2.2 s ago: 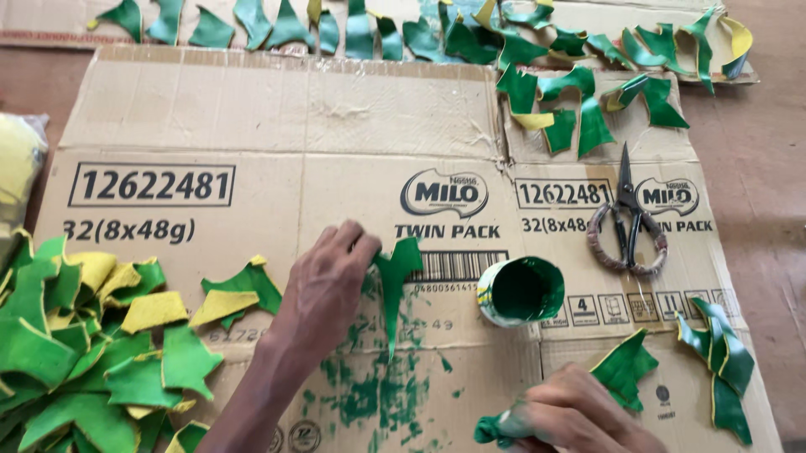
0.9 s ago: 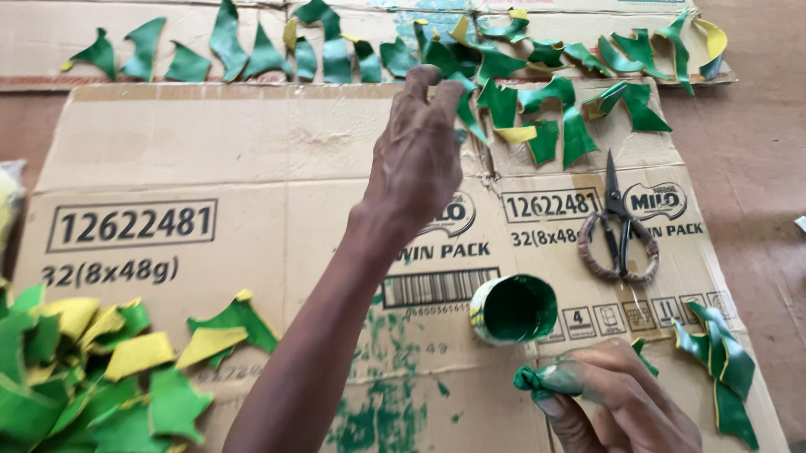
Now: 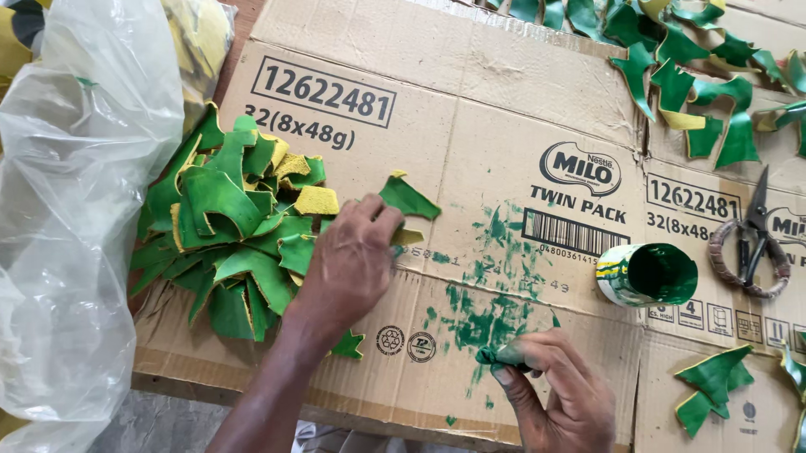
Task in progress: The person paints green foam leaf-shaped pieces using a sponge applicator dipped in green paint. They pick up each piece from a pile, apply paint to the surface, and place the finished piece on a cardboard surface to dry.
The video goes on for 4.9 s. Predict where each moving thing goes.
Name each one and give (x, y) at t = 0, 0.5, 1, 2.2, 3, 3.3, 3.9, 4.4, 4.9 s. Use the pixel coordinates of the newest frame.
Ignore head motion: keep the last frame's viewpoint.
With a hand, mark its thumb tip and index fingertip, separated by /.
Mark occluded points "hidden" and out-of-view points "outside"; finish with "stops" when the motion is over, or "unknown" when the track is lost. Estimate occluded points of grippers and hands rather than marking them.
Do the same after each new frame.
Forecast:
small triangular green and yellow foam piece: (405, 237) (480, 281) (467, 277) (475, 277) (474, 276) (471, 279) (499, 245) (645, 143) (675, 135)
paint-soaked green sponge applicator: (492, 357) (530, 329) (492, 266) (471, 349) (473, 299) (438, 393) (549, 336) (560, 320) (555, 328)
left hand: (386, 242)/(394, 222) (429, 284)/(439, 264) (446, 306)/(441, 290) (428, 300)/(438, 261) (424, 301)/(433, 258) (435, 302)/(435, 262) (493, 282)/(493, 216) (642, 162)/(664, 108) (668, 129)/(698, 110)
right hand: (497, 364)/(508, 351) (527, 338)/(538, 326) (485, 271)/(492, 263) (478, 350)/(476, 339) (469, 309)/(472, 297) (443, 400)/(447, 385) (555, 340)/(573, 326) (567, 316)/(594, 310) (572, 314)/(600, 309)

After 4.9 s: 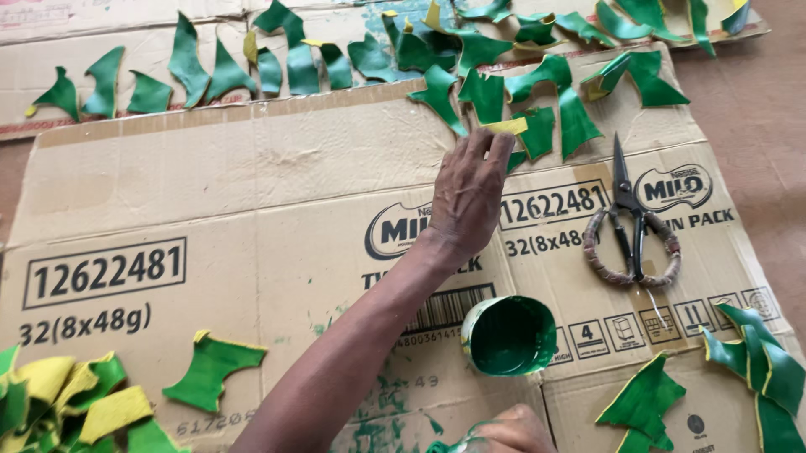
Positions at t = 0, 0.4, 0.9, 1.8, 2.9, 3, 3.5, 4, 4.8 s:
wide notched green foam piece: (212, 370) (212, 370) (224, 375) (377, 418) (359, 425) (360, 425) (361, 424) (358, 421) (345, 421)
paint-soaked green sponge applicator: (441, 448) outside outside (507, 319) outside (391, 443) (401, 440) (387, 396) (354, 383)
left hand: (494, 168)/(507, 146) (375, 239)/(394, 207) (189, 352)/(202, 342) (341, 424)/(357, 395) outside/(326, 440) outside/(326, 439) outside/(326, 437) outside/(328, 444) outside/(316, 439)
right hand: (462, 412)/(480, 408) outside outside (508, 328)/(506, 320) outside/(399, 449) (404, 451)/(398, 436) (404, 445)/(403, 438) (390, 404)/(390, 397) (356, 392)/(353, 380)

